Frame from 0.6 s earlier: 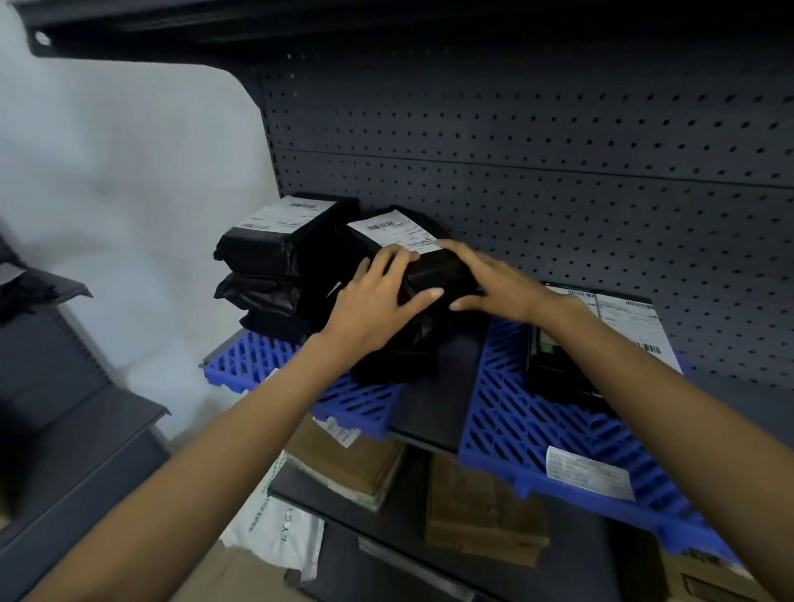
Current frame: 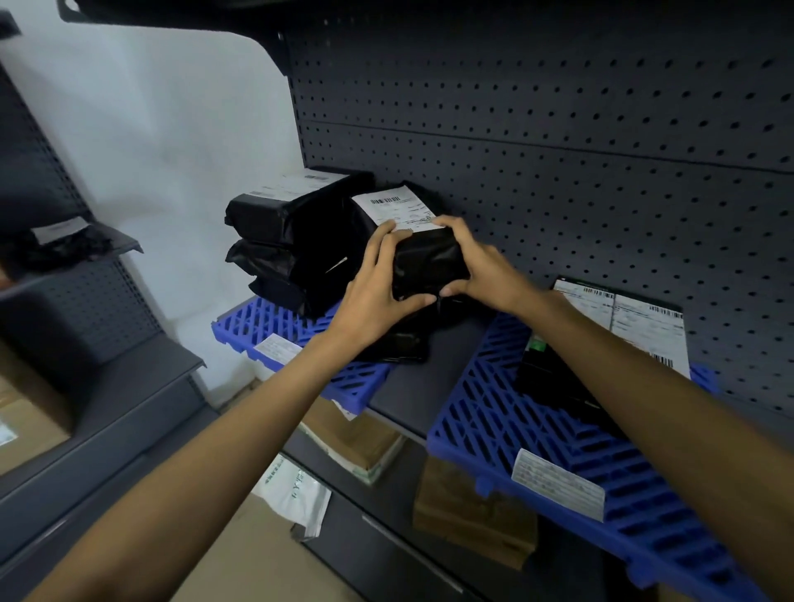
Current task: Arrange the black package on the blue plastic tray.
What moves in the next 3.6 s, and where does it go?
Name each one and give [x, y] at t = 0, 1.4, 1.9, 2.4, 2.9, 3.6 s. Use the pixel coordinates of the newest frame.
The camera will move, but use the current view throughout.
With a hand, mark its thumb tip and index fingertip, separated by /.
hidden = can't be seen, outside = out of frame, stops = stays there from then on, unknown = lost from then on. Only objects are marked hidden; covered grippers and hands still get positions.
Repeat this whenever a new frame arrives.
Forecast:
black plastic-wrapped package with white label: [413, 238] [379, 255] [371, 255] [351, 240] [333, 236] [327, 235]
left hand: [435, 296]/[408, 233] [387, 338]/[362, 251] [362, 338]/[353, 247] [340, 318]/[324, 234] [310, 279]/[305, 216] [290, 266]/[284, 209]
right hand: [440, 296]/[433, 221] [402, 329]/[406, 236] [391, 341]/[394, 243] [362, 331]/[366, 238] [351, 327]/[362, 234] [342, 317]/[340, 229]

